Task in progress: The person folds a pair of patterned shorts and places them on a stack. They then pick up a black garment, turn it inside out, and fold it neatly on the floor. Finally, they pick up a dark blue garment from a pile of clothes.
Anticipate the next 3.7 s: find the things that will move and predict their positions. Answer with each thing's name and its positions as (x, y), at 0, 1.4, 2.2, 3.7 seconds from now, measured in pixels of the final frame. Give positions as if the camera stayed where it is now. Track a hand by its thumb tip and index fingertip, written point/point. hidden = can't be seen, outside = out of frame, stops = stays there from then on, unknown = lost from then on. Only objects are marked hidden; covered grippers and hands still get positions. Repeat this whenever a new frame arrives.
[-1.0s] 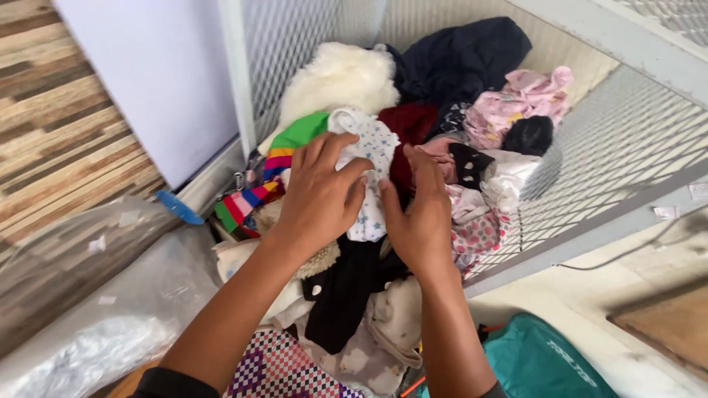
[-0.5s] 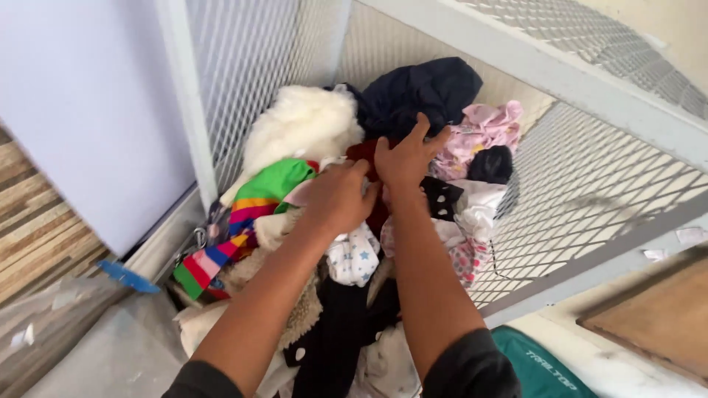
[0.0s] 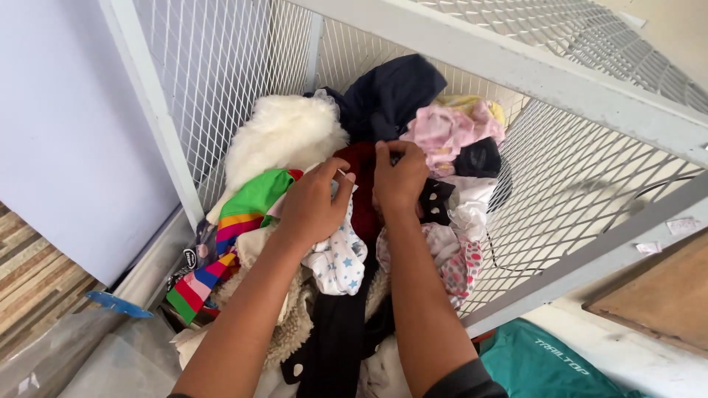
dark navy blue garment: (387, 99) (312, 351) outside outside
small white garment with blue stars: (337, 254) hidden outside outside
left hand: (351, 177)/(347, 170) (285, 379)/(269, 296) outside outside
right hand: (383, 146)/(390, 149) (337, 387)/(320, 371) outside outside

